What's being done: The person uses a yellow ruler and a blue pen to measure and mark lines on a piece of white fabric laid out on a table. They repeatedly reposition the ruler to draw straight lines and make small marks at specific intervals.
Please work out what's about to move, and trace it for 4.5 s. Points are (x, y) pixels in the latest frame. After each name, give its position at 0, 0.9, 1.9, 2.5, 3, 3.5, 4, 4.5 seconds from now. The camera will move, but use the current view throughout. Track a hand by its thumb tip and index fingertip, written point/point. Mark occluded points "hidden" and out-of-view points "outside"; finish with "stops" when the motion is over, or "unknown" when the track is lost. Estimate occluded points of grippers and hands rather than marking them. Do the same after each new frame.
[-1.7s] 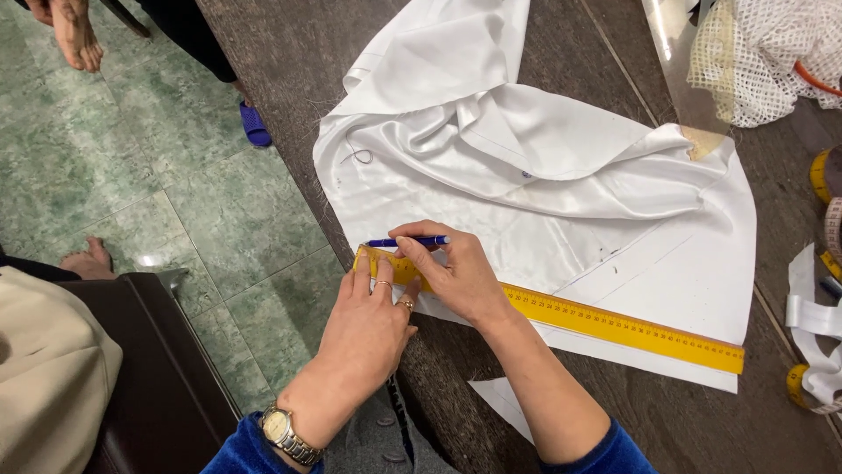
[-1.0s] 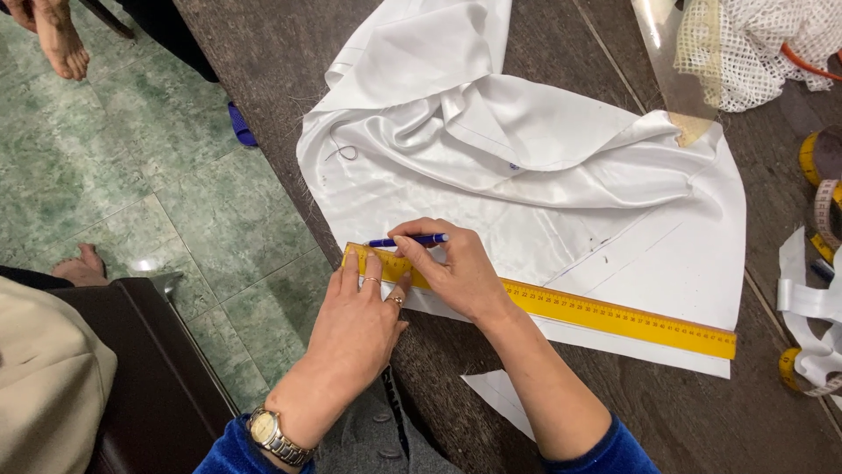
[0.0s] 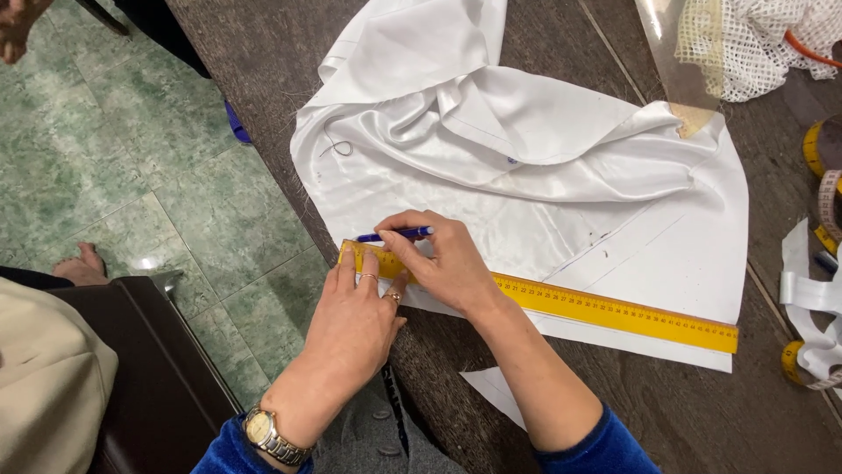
blue pen: (393, 234) (438, 243) (471, 243) (484, 247) (488, 248) (498, 250) (500, 249) (567, 261)
left hand: (403, 320)/(400, 279) (399, 318)/(400, 277) (411, 322)/(408, 272) (422, 318)/(424, 269) (436, 323)/(438, 272) (441, 318)/(441, 270) (452, 327)/(449, 270) (453, 320)/(454, 274)
right hand: (383, 233)/(376, 233) (426, 238)/(419, 242) (459, 238)/(456, 247) (472, 241)/(467, 248) (476, 242)/(471, 250) (487, 242)/(482, 250) (490, 241)/(485, 251) (557, 253)/(548, 258)

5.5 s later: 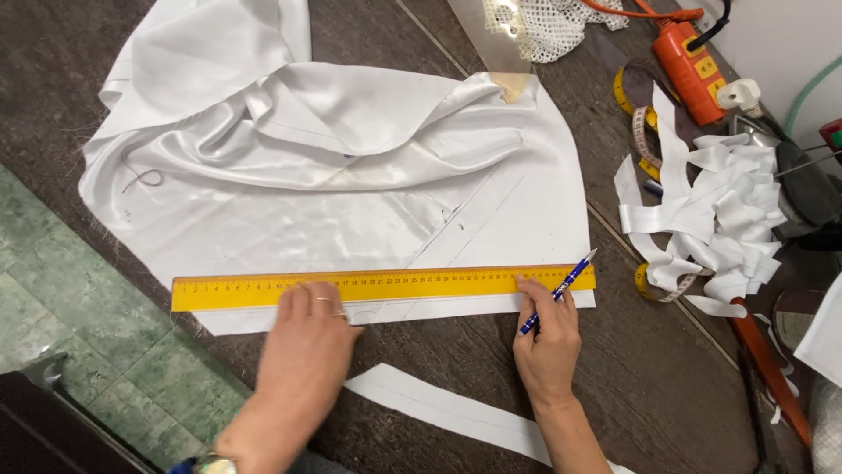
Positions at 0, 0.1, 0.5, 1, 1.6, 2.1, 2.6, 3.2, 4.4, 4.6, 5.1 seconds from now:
blue pen: (558, 291) (559, 290) (559, 291) (375, 258) (360, 257) (400, 253) (423, 247) (431, 251) (452, 249) (448, 251) (556, 253)
left hand: (363, 332)/(326, 291) (387, 333)/(362, 285) (402, 327)/(406, 283) (395, 325)/(383, 298) (397, 327)/(383, 302) (402, 323)/(405, 285) (404, 333)/(394, 304) (404, 336)/(395, 307) (411, 340)/(407, 312) (412, 341)/(407, 315) (411, 343)/(407, 320)
right hand: (526, 301)/(519, 287) (526, 300)/(519, 286) (533, 300)/(521, 282) (368, 259)/(358, 255) (344, 260)/(344, 258) (387, 249)/(386, 253) (410, 244)/(408, 251) (417, 245)/(416, 251) (440, 244)/(438, 250) (436, 244)/(433, 252) (538, 243)/(525, 237)

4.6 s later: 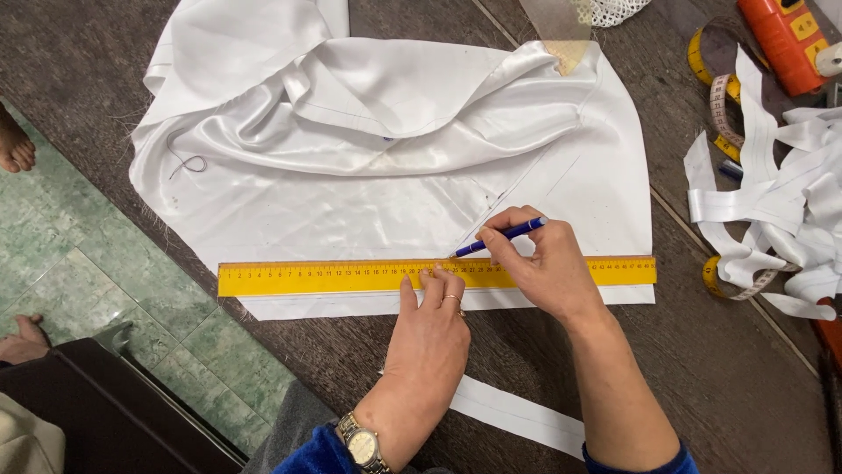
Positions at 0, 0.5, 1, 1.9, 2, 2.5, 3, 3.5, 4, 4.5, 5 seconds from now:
yellow ruler: (439, 274) (430, 275) (427, 274) (426, 272) (426, 273) (428, 276) (429, 276) (425, 275) (423, 277) (426, 277) (429, 273)
blue pen: (497, 238) (621, 244) (670, 284) (678, 277) (673, 272) (523, 242) (525, 240) (581, 236) (600, 235) (702, 267) (680, 276)
left hand: (454, 330)/(449, 302) (453, 331)/(449, 307) (444, 332)/(441, 308) (524, 324)/(529, 294) (528, 323)/(530, 292) (525, 321)/(519, 296) (524, 319)/(518, 294) (528, 323)/(528, 291) (527, 324)/(527, 296) (519, 324)/(521, 297) (579, 325)/(566, 307)
right hand: (485, 232)/(481, 240) (601, 232)/(585, 225) (638, 287)/(629, 271) (649, 275)/(644, 259) (658, 255)/(645, 228) (512, 237)/(503, 239) (513, 233)/(505, 238) (572, 222)/(558, 234) (590, 222)/(577, 236) (670, 270)/(659, 253) (651, 284)/(645, 265)

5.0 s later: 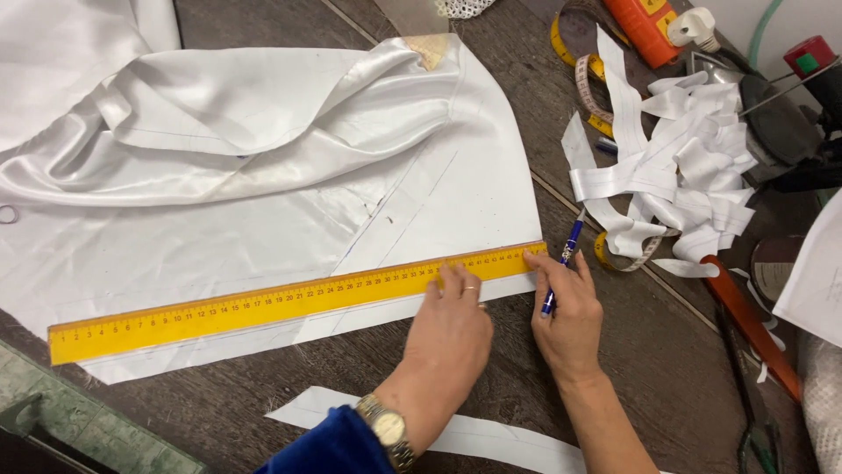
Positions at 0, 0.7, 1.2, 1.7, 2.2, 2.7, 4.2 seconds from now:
blue pen: (563, 262) (513, 231) (484, 240) (536, 227) (537, 227) (557, 229) (591, 225)
left hand: (480, 326)/(471, 308) (494, 316)/(492, 293) (492, 317)/(489, 297) (495, 319)/(493, 298) (489, 316)/(490, 294) (499, 316)/(499, 287) (495, 312)/(508, 295)
right hand: (540, 273)/(531, 256) (509, 228)/(487, 225) (478, 230)/(464, 240) (532, 217)/(517, 229) (529, 214)/(518, 230) (551, 214)/(540, 226) (587, 210)/(575, 222)

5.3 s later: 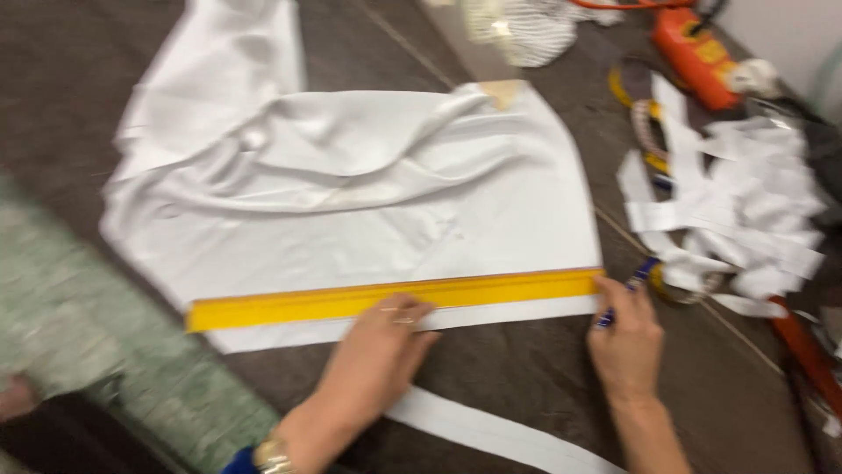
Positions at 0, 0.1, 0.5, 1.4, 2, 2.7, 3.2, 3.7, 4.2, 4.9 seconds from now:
yellow ruler: (401, 298) (407, 299) (411, 295) (387, 294) (405, 296) (406, 295) (393, 301) (392, 317) (393, 321) (395, 344)
blue pen: (626, 292) (632, 293) (628, 289) (620, 291) (624, 293) (625, 292) (622, 297) (659, 312) (676, 316) (676, 326)
left hand: (434, 336)/(434, 310) (331, 337)/(333, 327) (162, 325)/(180, 321) (171, 311)/(183, 314) (167, 320)/(190, 318) (167, 319)/(191, 322) (185, 324)/(181, 326) (182, 338)/(186, 329) (179, 345)/(177, 341) (175, 362)/(176, 360)
right hand: (607, 300)/(599, 278) (609, 300)/(601, 281) (607, 292)/(601, 275) (597, 293)/(595, 273) (603, 294)/(600, 275) (603, 295)/(601, 278) (600, 297)/(597, 280) (628, 309)/(618, 299) (641, 311)/(632, 303) (635, 330)/(629, 321)

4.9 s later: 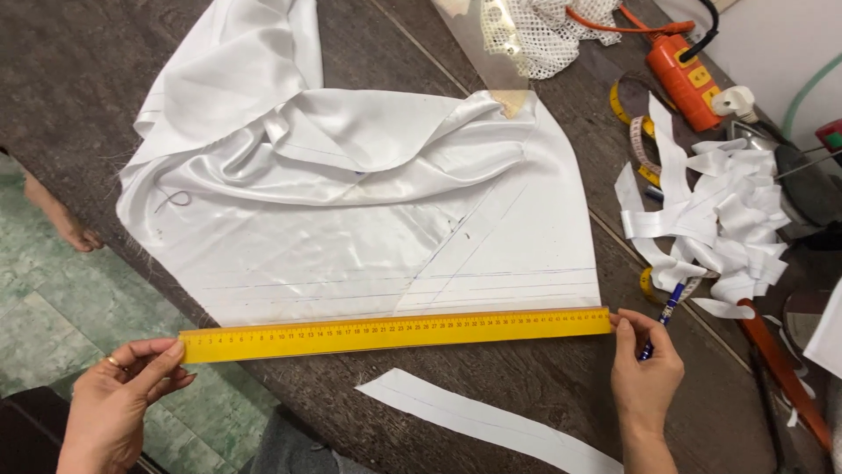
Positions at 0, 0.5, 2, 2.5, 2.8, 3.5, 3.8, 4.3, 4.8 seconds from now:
yellow ruler: (401, 332) (406, 343) (403, 340) (418, 345) (417, 346) (406, 341) (401, 319) (400, 333) (414, 329)
blue pen: (663, 319) (665, 326) (663, 318) (666, 324) (664, 324) (662, 315) (672, 295) (667, 312) (669, 309)
left hand: (176, 346)/(177, 344) (177, 360)/(179, 356) (186, 352)/(183, 354) (195, 367)/(193, 363) (197, 365)/(198, 363) (184, 363)/(183, 361) (180, 337)/(173, 335) (178, 353)/(172, 352) (184, 350)/(180, 347)
right hand: (626, 322)/(620, 315) (627, 330)/(621, 322) (625, 323)/(618, 316) (628, 329)/(623, 322) (627, 331)/(620, 323) (624, 321)/(620, 313) (634, 303)/(628, 295) (631, 317)/(625, 309) (634, 312)/(631, 309)

